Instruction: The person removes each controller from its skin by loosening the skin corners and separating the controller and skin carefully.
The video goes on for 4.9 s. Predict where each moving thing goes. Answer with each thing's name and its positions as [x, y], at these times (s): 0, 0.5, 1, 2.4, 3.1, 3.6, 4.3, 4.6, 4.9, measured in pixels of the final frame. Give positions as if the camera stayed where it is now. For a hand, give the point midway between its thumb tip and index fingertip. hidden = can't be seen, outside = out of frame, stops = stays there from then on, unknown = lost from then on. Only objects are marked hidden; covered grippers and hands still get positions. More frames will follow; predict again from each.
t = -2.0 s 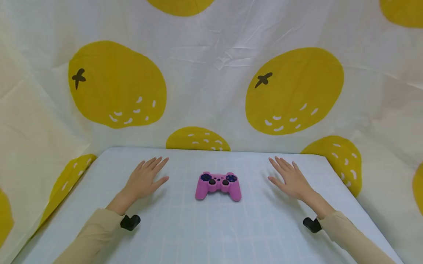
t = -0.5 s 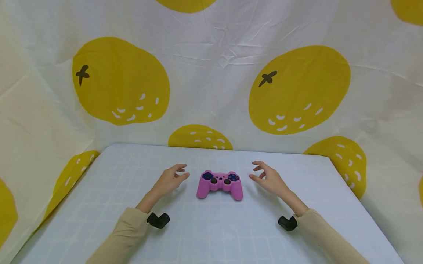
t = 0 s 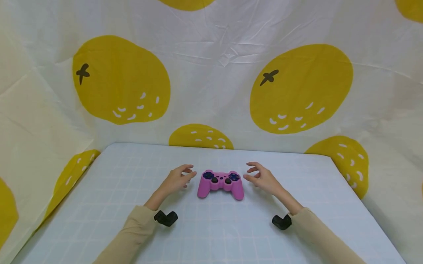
pink silicone controller skin: [221, 183] [221, 183] [221, 183] [221, 182] [220, 181] [221, 177] stops
left hand: [194, 171] [198, 172] [202, 177] [204, 176] [203, 173] [203, 169] stops
right hand: [245, 171] [240, 173] [238, 175] [237, 179] [236, 177] [237, 172] stops

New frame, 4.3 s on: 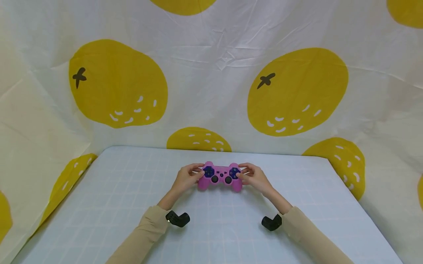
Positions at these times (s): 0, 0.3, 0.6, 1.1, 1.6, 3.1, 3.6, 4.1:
right hand: [237, 171] [237, 172] [237, 174] [238, 175] [239, 176] [236, 171] [232, 169] [228, 171]

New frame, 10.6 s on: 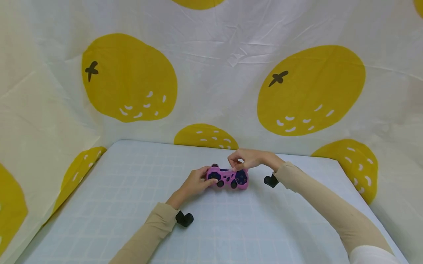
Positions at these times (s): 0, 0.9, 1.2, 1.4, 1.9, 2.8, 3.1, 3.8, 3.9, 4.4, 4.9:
right hand: [234, 170] [236, 169] [237, 169] [238, 168] [243, 168] [245, 173] [246, 174] [247, 177] [247, 177] [248, 181] [250, 183]

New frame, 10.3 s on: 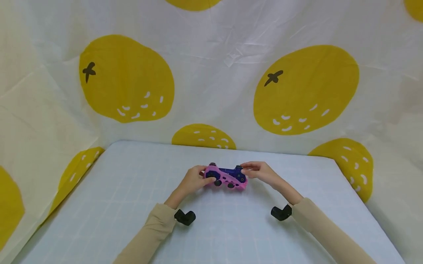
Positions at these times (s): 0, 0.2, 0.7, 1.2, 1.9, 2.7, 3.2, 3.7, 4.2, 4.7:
left hand: [212, 176] [211, 174] [208, 165] [214, 165] [225, 169] [225, 174] stops

